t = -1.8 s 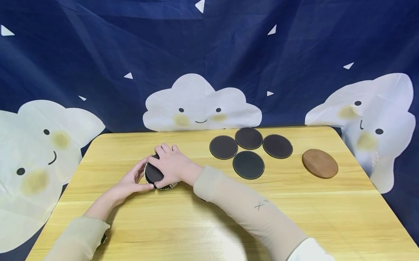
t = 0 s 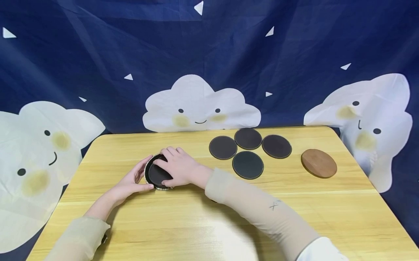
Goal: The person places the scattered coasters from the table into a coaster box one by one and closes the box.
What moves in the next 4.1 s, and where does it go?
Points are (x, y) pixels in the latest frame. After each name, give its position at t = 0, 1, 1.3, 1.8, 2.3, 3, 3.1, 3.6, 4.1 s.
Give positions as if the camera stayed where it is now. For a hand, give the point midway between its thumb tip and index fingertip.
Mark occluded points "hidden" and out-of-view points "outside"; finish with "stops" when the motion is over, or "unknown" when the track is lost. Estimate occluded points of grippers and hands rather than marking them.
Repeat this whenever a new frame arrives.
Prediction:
right hand: (156, 173) (187, 157) (197, 154) (208, 151) (210, 150) (210, 149) (209, 149) (209, 150) (206, 151)

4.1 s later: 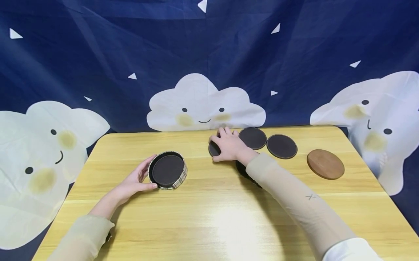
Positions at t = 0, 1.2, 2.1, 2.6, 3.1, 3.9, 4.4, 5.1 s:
dark brown round coaster: (222, 146) (198, 150) (173, 164) (167, 167) (163, 170) stops
right hand: (210, 151) (187, 155) (161, 168) (155, 171) (152, 174) (152, 176) (152, 175) (157, 173)

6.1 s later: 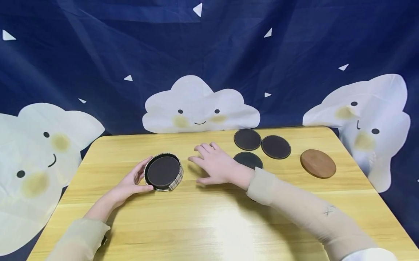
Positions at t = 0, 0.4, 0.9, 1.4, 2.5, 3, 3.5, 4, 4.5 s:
dark green round coaster: (247, 165) (247, 165) (247, 165) (248, 165) (247, 164) (235, 161) (215, 159) (193, 162) (178, 166)
right hand: (191, 171) (210, 170) (227, 168) (235, 167) (234, 167) (222, 164) (202, 161) (181, 166) (164, 171)

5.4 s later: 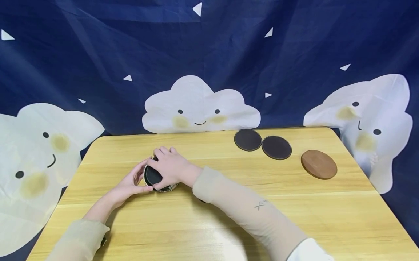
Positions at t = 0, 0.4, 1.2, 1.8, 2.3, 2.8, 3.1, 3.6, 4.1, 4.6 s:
right hand: (148, 177) (148, 177) (152, 176) (173, 159) (191, 150) (209, 145) (216, 142) (227, 141) (233, 139) (235, 139)

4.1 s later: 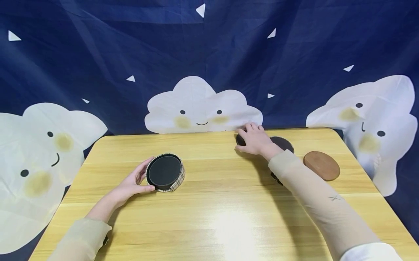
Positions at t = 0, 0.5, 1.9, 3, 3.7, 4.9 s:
dark brown round coaster: (250, 140) (250, 140) (249, 141) (239, 143) (223, 147) (191, 159)
right hand: (235, 140) (237, 139) (237, 141) (228, 143) (211, 148) (179, 165)

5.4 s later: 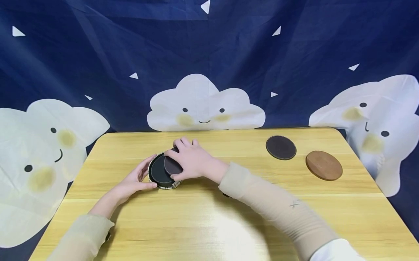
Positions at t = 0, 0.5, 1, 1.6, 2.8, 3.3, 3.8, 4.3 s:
dark brown round coaster: (179, 162) (172, 167) (168, 168) stops
right hand: (167, 167) (160, 171) (156, 172) (154, 173) (152, 173) (153, 173) (155, 173) (171, 162)

